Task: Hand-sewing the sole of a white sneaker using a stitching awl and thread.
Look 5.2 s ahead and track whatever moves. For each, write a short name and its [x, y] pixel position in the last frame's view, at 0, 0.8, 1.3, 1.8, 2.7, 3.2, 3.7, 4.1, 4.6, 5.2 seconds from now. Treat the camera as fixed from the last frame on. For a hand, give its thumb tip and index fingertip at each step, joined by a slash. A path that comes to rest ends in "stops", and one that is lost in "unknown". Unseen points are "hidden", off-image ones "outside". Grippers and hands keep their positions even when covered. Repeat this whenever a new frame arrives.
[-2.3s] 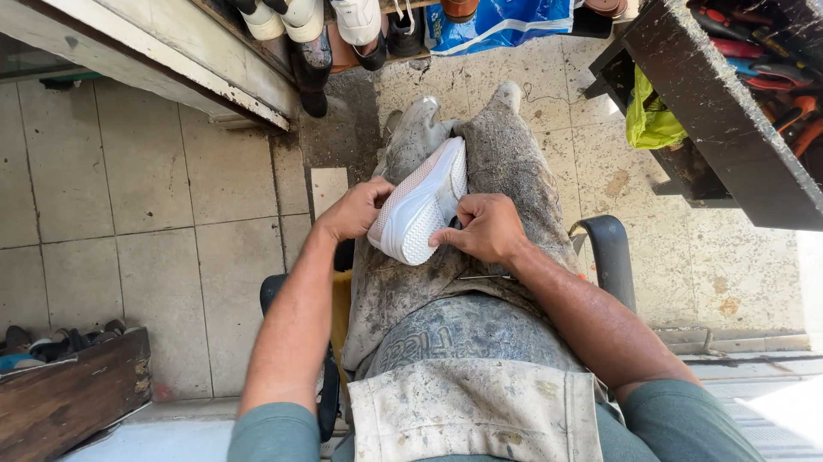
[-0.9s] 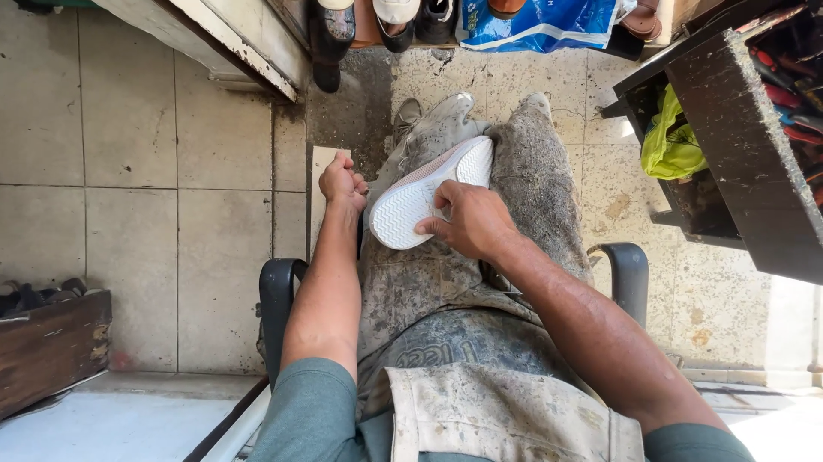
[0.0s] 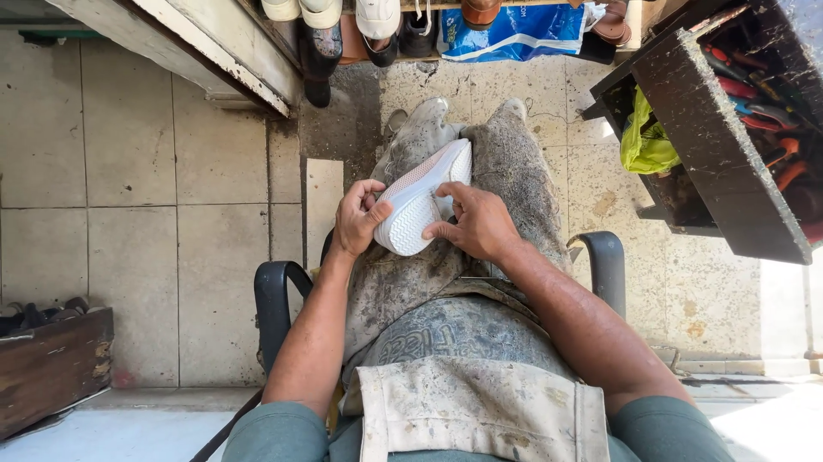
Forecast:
pale pink sneaker with white sole: [422, 196] [440, 208] [449, 209] [457, 197] [439, 164] [457, 166] [440, 180] [438, 187] stops
orange-handled scissors: hidden outside outside outside outside outside [715, 203] [529, 243] [461, 222] [449, 222]
length of white thread: hidden [477, 224] [483, 225] [476, 268] [479, 156] [478, 164] [478, 171] [463, 176] [428, 163] [426, 160]
left hand: [392, 204]/[383, 189] [445, 255]/[410, 208] [462, 265]/[422, 218] [457, 261]/[444, 206] [409, 199]/[386, 159] [437, 208]/[400, 162] [419, 168]/[417, 167] [411, 169]/[411, 176] [417, 177]/[420, 179] [414, 170]/[420, 172]
right hand: [422, 236]/[442, 193] [494, 248]/[465, 212] [508, 248]/[477, 213] [469, 230]/[469, 224] outside outside outside [530, 259]/[531, 218] [459, 240]/[468, 208] [447, 240]/[460, 214]

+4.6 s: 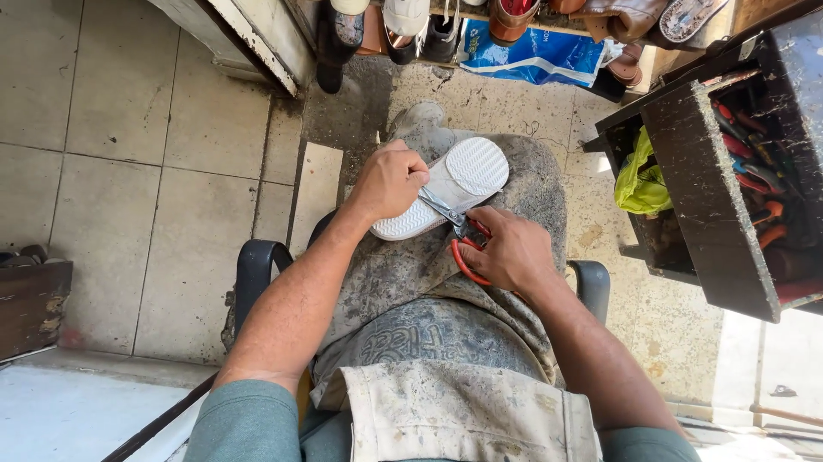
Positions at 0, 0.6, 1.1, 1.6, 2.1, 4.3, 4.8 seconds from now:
pale pink sneaker with white sole: [441, 190] [439, 189] [441, 190] [441, 191] [436, 191] [483, 189] [481, 193]
orange-handled scissors: [459, 228] [448, 227] [446, 231] [447, 228] [515, 252] hidden outside
length of white thread: [435, 164] [434, 161] [437, 161] [432, 166] [396, 149] [407, 189] [402, 195]
left hand: [422, 177]/[424, 179] [420, 168]/[426, 171] [422, 172]/[428, 177] [418, 171]/[424, 174] [396, 160]/[389, 154] [489, 222]/[497, 211] [485, 213]/[478, 232]
right hand: [455, 247]/[468, 216] [443, 244]/[459, 220] [441, 245]/[457, 226] [444, 242]/[464, 233] [478, 248]/[494, 221] unknown

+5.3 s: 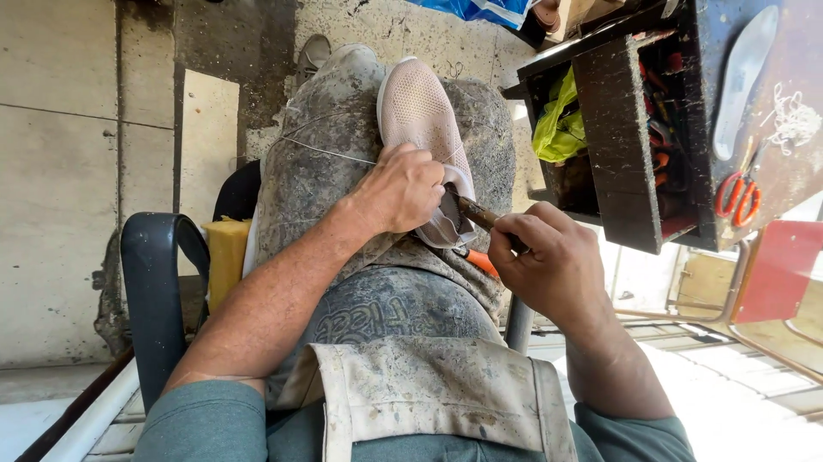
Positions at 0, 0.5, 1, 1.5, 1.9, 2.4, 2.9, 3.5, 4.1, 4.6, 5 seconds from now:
pale pink sneaker with white sole: [424, 149] [422, 150] [423, 148] [425, 146] [426, 146] [448, 174] [448, 174] [448, 174] [448, 174] [452, 142] [506, 131]
worn brown-handled knife: [482, 216] [465, 222] [465, 207] [477, 207] [482, 205] [605, 241] [778, 146] hidden hidden [783, 151] [783, 151]
length of white thread: [332, 153] [339, 151] [335, 150] [327, 153] [324, 153] [225, 152] [123, 150] [479, 105] [536, 244] [346, 259] [346, 259]
left hand: [438, 184]/[427, 196] [442, 186]/[434, 193] [440, 184]/[427, 194] [439, 180]/[415, 191] [439, 180]/[416, 194] [403, 145]/[382, 162] [139, 160]/[167, 127] [572, 192]/[569, 162] [341, 272]/[340, 280] [476, 237]/[520, 194] [478, 195]/[460, 154]
right hand: [502, 225]/[496, 229] [494, 240]/[489, 244] [487, 223]/[485, 227] [497, 225]/[493, 227] [487, 219]/[485, 198] [642, 261]/[628, 253] [760, 136]/[757, 166] [472, 168]/[448, 165] [618, 255]/[604, 245] [645, 214]/[660, 204] [760, 199]/[762, 191]

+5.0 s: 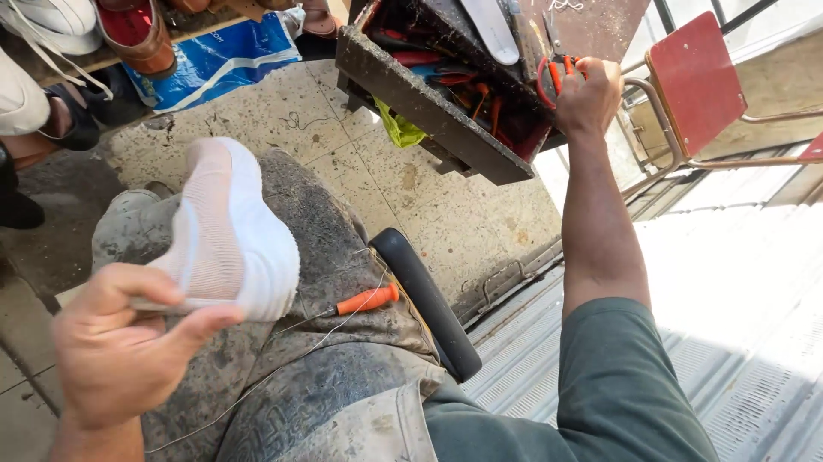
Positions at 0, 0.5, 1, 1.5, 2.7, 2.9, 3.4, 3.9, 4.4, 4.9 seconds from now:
pale pink sneaker with white sole: [234, 231] [144, 253] [142, 280] [159, 291] [154, 299] [157, 298] stops
orange-handled stitching awl: [354, 304] [354, 307] [352, 311] [312, 302] [209, 315] [209, 318] [213, 313] [216, 320] [223, 331] [233, 337]
left hand: [234, 314]/[174, 302] [66, 336]/[66, 345] [76, 345]/[67, 316] [109, 329]/[80, 299] [116, 347]/[95, 303] stops
right hand: [577, 78]/[575, 69] [362, 321]/[351, 306] [346, 337]/[328, 312] [309, 330]/[287, 295] [210, 350]/[180, 339] [211, 354]/[180, 343] [209, 349]/[179, 335] [212, 353]/[184, 340] [221, 369]/[190, 356] [237, 373]/[210, 362]

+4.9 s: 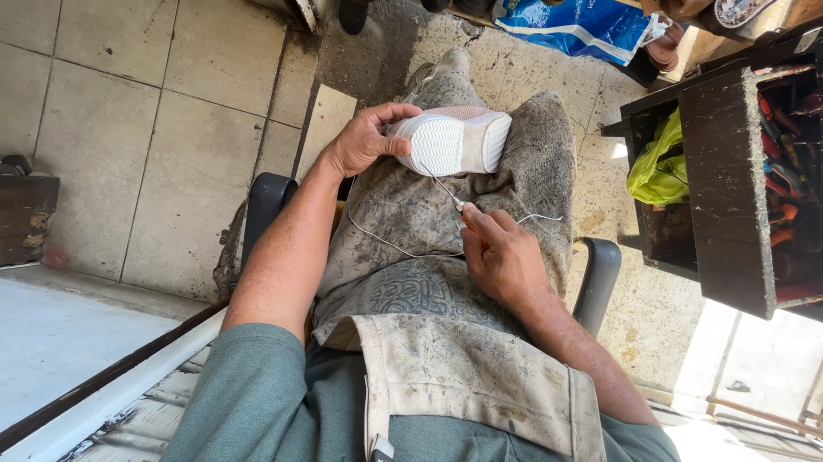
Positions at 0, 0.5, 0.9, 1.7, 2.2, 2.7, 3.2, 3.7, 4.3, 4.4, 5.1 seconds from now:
pale pink sneaker with white sole: [450, 141] [449, 140] [450, 141] [451, 140] [449, 139] [450, 137] [449, 137] [451, 138] [457, 136] [457, 136] [469, 138]
orange-handled stitching awl: [463, 208] [463, 209] [486, 193] [506, 193] [594, 251] [581, 292] [559, 239] [554, 231] [548, 237] [571, 243] [565, 216]
length of white thread: [411, 255] [411, 255] [411, 255] [411, 255] [411, 255] [411, 255] [411, 255] [411, 255] [392, 216] [390, 215] [419, 216]
left hand: [417, 149]/[420, 108] [416, 149]/[419, 108] [417, 149]/[420, 108] [416, 151]/[419, 110] [410, 147]/[419, 115] [406, 145]/[417, 113] [413, 150]/[418, 106] [417, 154]/[421, 110] [518, 232]/[518, 200] [503, 212]/[504, 213] [457, 173]/[458, 114]
right hand: [466, 232]/[463, 209] [469, 233]/[463, 211] [491, 216]/[487, 186] [508, 215]/[511, 182] [597, 274]/[600, 252] [594, 303]/[582, 303] [555, 262]/[559, 231] [556, 245]/[547, 226] [537, 258]/[546, 226] [562, 257]/[566, 237] [561, 242]/[564, 214]

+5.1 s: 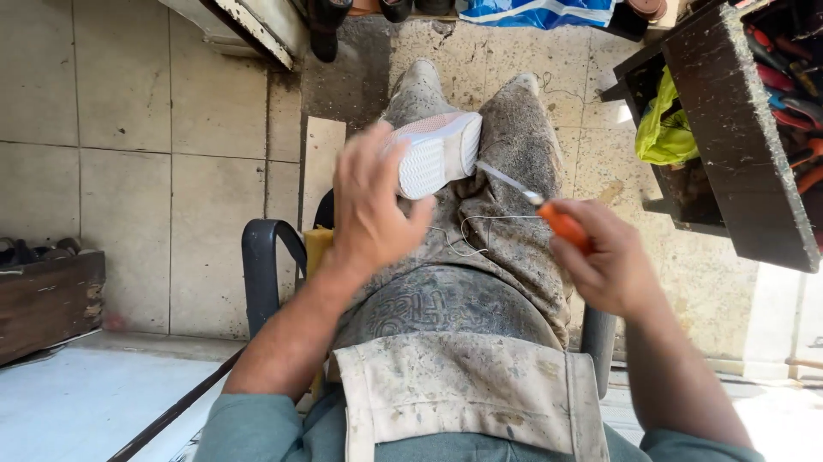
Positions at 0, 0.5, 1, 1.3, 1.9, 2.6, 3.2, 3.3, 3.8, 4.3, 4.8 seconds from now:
pale pink sneaker with white sole: [433, 153] [424, 154] [424, 154] [424, 155] [426, 157] [426, 158] [459, 198] [459, 203] [456, 210] stops
orange-handled stitching awl: [548, 210] [453, 197] [452, 199] [452, 199] [443, 183] [424, 175] [557, 274] [550, 283] [529, 283] [509, 277] [490, 266]
left hand: [424, 192]/[407, 137] [392, 178]/[384, 139] [393, 179]/[385, 140] [393, 179]/[385, 140] [403, 186]/[394, 144] [410, 193]/[401, 149] [444, 266]/[427, 172] [448, 280]/[440, 187] [446, 269]/[435, 195] stops
right hand: [549, 238]/[546, 209] [464, 222]/[458, 193] [462, 222]/[455, 195] [462, 222]/[454, 193] [461, 218]/[454, 198] [448, 197]/[442, 192] [566, 290]/[547, 264] [560, 297]/[538, 273] [546, 298]/[527, 276] [520, 282]/[501, 273] [501, 277]/[497, 277]

